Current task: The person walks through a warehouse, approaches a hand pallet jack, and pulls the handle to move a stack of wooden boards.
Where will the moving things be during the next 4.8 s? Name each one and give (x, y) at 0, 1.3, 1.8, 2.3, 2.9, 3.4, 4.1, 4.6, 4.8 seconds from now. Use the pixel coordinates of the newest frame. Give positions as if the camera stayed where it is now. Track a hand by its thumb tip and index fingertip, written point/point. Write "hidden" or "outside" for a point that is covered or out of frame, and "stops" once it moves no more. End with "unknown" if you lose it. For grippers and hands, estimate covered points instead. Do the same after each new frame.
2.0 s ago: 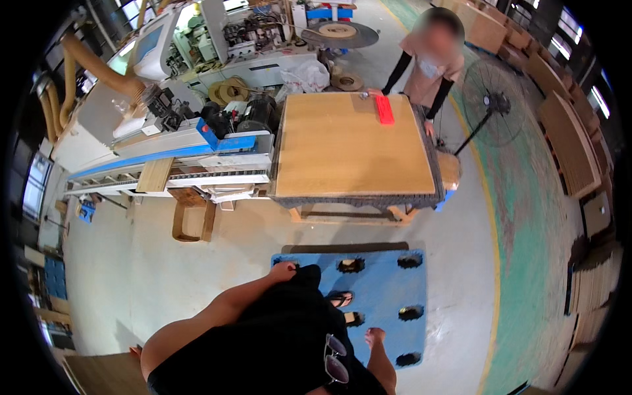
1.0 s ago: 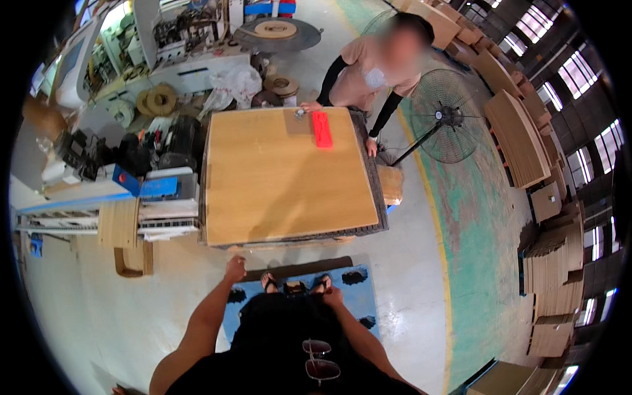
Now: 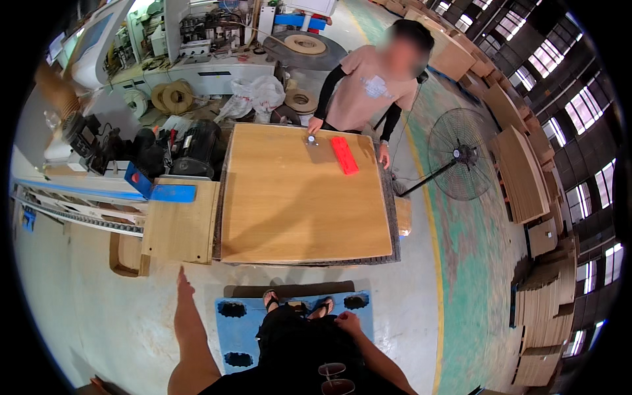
small square wood-grain panel: (181, 222) (276, 239) (296, 209) (245, 208) (269, 201) (301, 150) stops
left hand: (181, 264)/(184, 271) (299, 278)/(292, 271) (295, 254)/(300, 251) (218, 245)/(226, 244) (244, 234)/(256, 229) (255, 230)/(264, 238) (269, 315)/(269, 313) (241, 313)/(241, 311) (249, 317)/(249, 317)
right hand: (335, 320)/(339, 319) (346, 325)/(350, 324) (345, 325)/(348, 324) (339, 325)/(342, 323) (335, 320)/(338, 320) (341, 330)/(344, 330) (321, 323)/(325, 324) (311, 310)/(312, 307) (319, 314)/(321, 312)

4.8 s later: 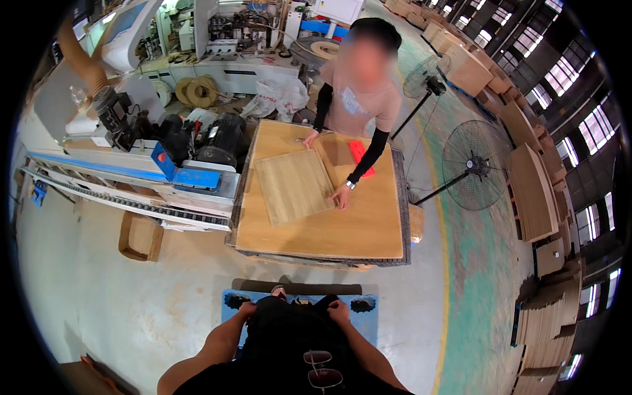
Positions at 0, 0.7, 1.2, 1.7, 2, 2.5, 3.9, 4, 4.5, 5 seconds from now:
left hand: (257, 306)/(257, 306) (265, 276)/(265, 273) (250, 304)/(250, 305) (282, 274)/(281, 272) (288, 304)/(287, 303) (317, 304)/(312, 301) (279, 225)/(277, 213) stops
right hand: (328, 308)/(330, 306) (345, 221)/(359, 205) (365, 214)/(381, 198) (364, 335)/(365, 340) (373, 338)/(371, 344) (396, 250)/(396, 250) (362, 257)/(370, 246) (364, 257)/(372, 244) (356, 255)/(371, 235) (356, 256)/(371, 235)

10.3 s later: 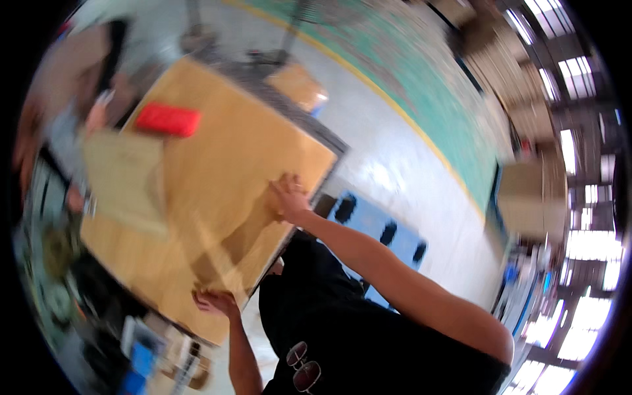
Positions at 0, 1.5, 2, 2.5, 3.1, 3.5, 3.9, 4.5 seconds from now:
left hand: (207, 290)/(197, 290) (269, 225)/(249, 215) (264, 206)/(235, 213) (266, 213)/(242, 217) (276, 211)/(240, 204) (288, 207)/(264, 208) (291, 202)/(270, 202) (271, 272)/(258, 265)
right hand: (280, 219)/(273, 182) (384, 174)/(383, 173) (375, 252)/(372, 256) (375, 198)/(373, 199) (371, 228)/(370, 229) (363, 220)/(362, 221) (360, 203)/(358, 203) (331, 223)/(332, 221)

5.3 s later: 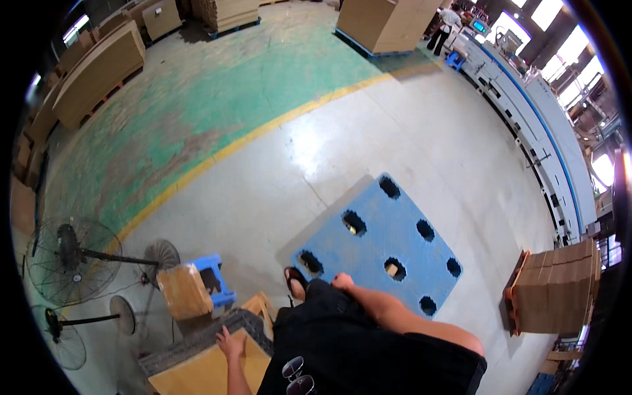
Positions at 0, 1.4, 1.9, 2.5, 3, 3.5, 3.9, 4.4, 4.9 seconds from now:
left hand: (246, 337)/(222, 326) (185, 274)/(182, 270) (174, 194)/(177, 186) (165, 163)/(165, 161) (142, 163)/(143, 161) (126, 171)/(127, 168) (114, 153)/(115, 152) (115, 135)/(116, 136) (111, 136)/(113, 135)
right hand: (332, 282)/(334, 281) (201, 198)/(205, 198) (250, 183)/(253, 188) (218, 142)/(221, 145) (188, 156)/(194, 160) (175, 148)/(180, 150) (154, 118)/(158, 120) (144, 99)/(146, 102) (156, 115)/(160, 119)

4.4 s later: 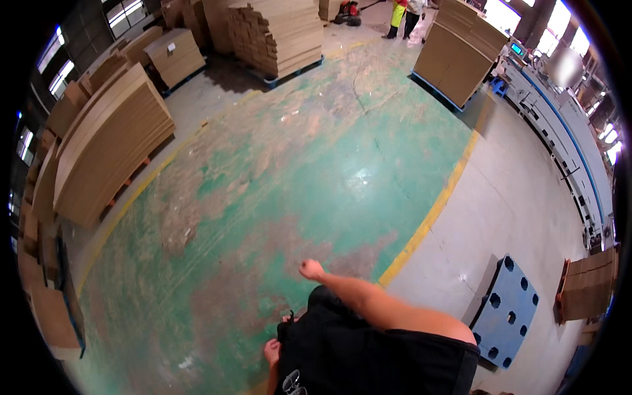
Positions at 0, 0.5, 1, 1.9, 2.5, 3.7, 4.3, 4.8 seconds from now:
left hand: (279, 340)/(275, 337) (267, 342)/(265, 336) (275, 347)/(271, 345) (246, 334)/(246, 332) (196, 232)/(195, 230) (181, 143)/(182, 144) (187, 109)/(187, 111) (197, 89)/(198, 90)
right hand: (301, 270)/(303, 270) (348, 297)/(354, 298) (306, 291)/(308, 291) (304, 279)/(311, 279) (265, 191)/(269, 193) (242, 114)/(245, 118) (232, 111)/(236, 115) (237, 94)/(239, 99)

